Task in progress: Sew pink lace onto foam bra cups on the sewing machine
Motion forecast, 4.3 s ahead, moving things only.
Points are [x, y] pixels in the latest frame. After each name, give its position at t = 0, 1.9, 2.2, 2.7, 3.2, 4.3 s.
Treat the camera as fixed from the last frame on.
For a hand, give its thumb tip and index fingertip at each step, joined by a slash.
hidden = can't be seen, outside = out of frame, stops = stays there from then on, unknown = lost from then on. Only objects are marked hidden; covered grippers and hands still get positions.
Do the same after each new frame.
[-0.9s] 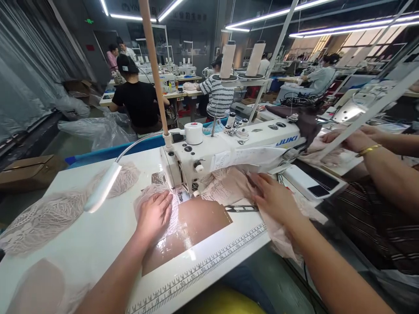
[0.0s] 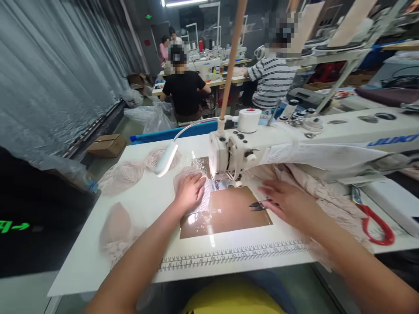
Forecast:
pink lace-covered foam bra cup: [192, 191] [231, 231] [208, 251] [218, 258] [213, 254] [214, 262]
pile of pink lace and foam pieces: [311, 205] [317, 215] stops
left hand: [202, 188]/[206, 181] [171, 262]/[172, 222] [179, 240]/[182, 234] [201, 267]/[196, 210] [197, 254]/[203, 238] [213, 268]/[210, 252]
right hand: [265, 197]/[260, 188] [225, 288]/[221, 282] [235, 249]/[238, 255] [218, 253]/[213, 248] [231, 225]/[217, 227] [214, 255]/[217, 262]

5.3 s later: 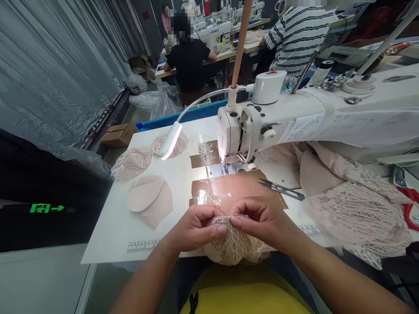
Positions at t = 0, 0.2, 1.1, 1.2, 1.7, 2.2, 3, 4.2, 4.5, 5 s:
pink lace-covered foam bra cup: [232, 241] [232, 241] [211, 185] [210, 187] [208, 182] [207, 178] [208, 188] [216, 205] [213, 197] [203, 187]
left hand: [226, 229]/[225, 230] [231, 223]/[225, 229] [230, 189]/[225, 193] [231, 190]/[226, 193] [227, 178]/[230, 176] [224, 176]/[227, 174] [213, 200]/[227, 194] [221, 186]/[224, 169] [211, 184]/[223, 170] [221, 189]/[219, 195]
right hand: [230, 218]/[234, 224] [232, 217]/[235, 221] [240, 184]/[231, 187] [238, 186]/[231, 188] [239, 181]/[230, 178] [243, 183]/[230, 180] [242, 182]/[231, 183] [241, 183]/[232, 184] [240, 183]/[232, 184] [244, 184]/[235, 186]

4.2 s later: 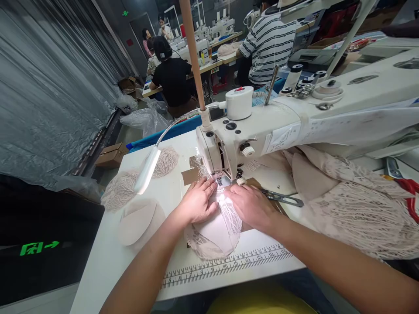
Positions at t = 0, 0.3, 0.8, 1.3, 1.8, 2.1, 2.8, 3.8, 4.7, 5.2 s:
pink lace-covered foam bra cup: [213, 225] [209, 216] [196, 208] [198, 209] [199, 208] [198, 207] [199, 210] [197, 192] [191, 188] [204, 215]
left hand: [216, 203]/[217, 183] [205, 201]/[216, 184] [215, 207]/[214, 214] [216, 215]/[223, 214] [218, 218]/[227, 212] [219, 218]/[228, 212] [211, 210]/[220, 199] [207, 194]/[216, 184] [209, 191]/[217, 183] [214, 200]/[216, 196]
right hand: [235, 196]/[227, 198] [234, 196]/[227, 199] [238, 198]/[230, 201] [246, 221]/[230, 219] [246, 222]/[230, 220] [243, 214]/[231, 214] [247, 216]/[232, 215] [237, 199]/[228, 199] [232, 193]/[222, 191] [231, 193]/[222, 192]

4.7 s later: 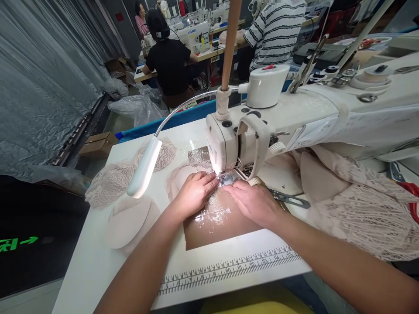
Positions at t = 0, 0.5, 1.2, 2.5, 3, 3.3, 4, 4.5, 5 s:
pink lace-covered foam bra cup: [191, 185] [205, 215] [206, 214] [205, 197] [201, 190] stops
left hand: [211, 189]/[219, 180] [217, 199]/[218, 194] [221, 198]/[224, 188] [218, 199]/[225, 190] [217, 195]/[222, 185] [222, 207]/[224, 191] [221, 203]/[226, 191] [222, 203]/[224, 189] [221, 204]/[226, 197]
right hand: [235, 192]/[224, 189] [235, 192]/[225, 190] [235, 195]/[225, 193] [234, 194]/[226, 192] [234, 193]/[223, 191] [235, 191]/[225, 186] [235, 194]/[225, 190] [237, 192]/[226, 188] [234, 198]/[225, 198]

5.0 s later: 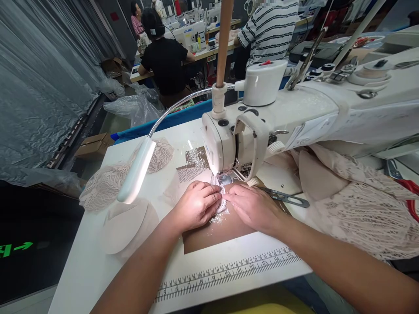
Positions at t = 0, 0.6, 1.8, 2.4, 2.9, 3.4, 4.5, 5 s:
pink lace-covered foam bra cup: [196, 190] [195, 188] [187, 183] [173, 182] stops
pink lace-covered foam bra cup: [128, 227] [128, 227] [128, 227] [128, 227] [123, 257] [229, 228] [225, 231] [214, 220]
left hand: [220, 205]/[225, 198] [219, 204]/[222, 195] [208, 189]/[214, 182] [188, 184]/[191, 176] [112, 246]/[115, 246] [212, 205]/[211, 203] [222, 209]/[223, 197] [218, 203]/[220, 185]
right hand: [233, 199]/[224, 199] [235, 193]/[224, 190] [234, 195]/[220, 190] [233, 195]/[221, 191] [233, 196]/[222, 192] [234, 211]/[239, 218] [231, 198]/[224, 195] [231, 194]/[224, 190]

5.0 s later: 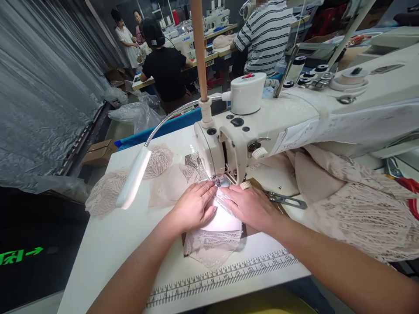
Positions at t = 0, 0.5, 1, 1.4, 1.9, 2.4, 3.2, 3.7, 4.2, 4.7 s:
pink lace-covered foam bra cup: [213, 223] [206, 215] [206, 216] [205, 217] [205, 217] [202, 213] [202, 210] [201, 210] [202, 213] [203, 210]
left hand: [216, 207]/[218, 189] [209, 202]/[217, 196] [217, 207]/[218, 201] [218, 204]/[217, 204] [216, 204]/[216, 202] [213, 198]/[214, 195] [192, 204]/[184, 210] [201, 204]/[199, 203] [202, 205]/[197, 210] [202, 201]/[198, 205]
right hand: [228, 197]/[222, 193] [233, 194]/[224, 194] [231, 199]/[231, 208] [225, 195]/[225, 198] [230, 197]/[232, 204] [231, 196]/[222, 197] [224, 215]/[224, 215] [223, 210]/[220, 207] [230, 199]/[224, 200] [233, 196]/[223, 193]

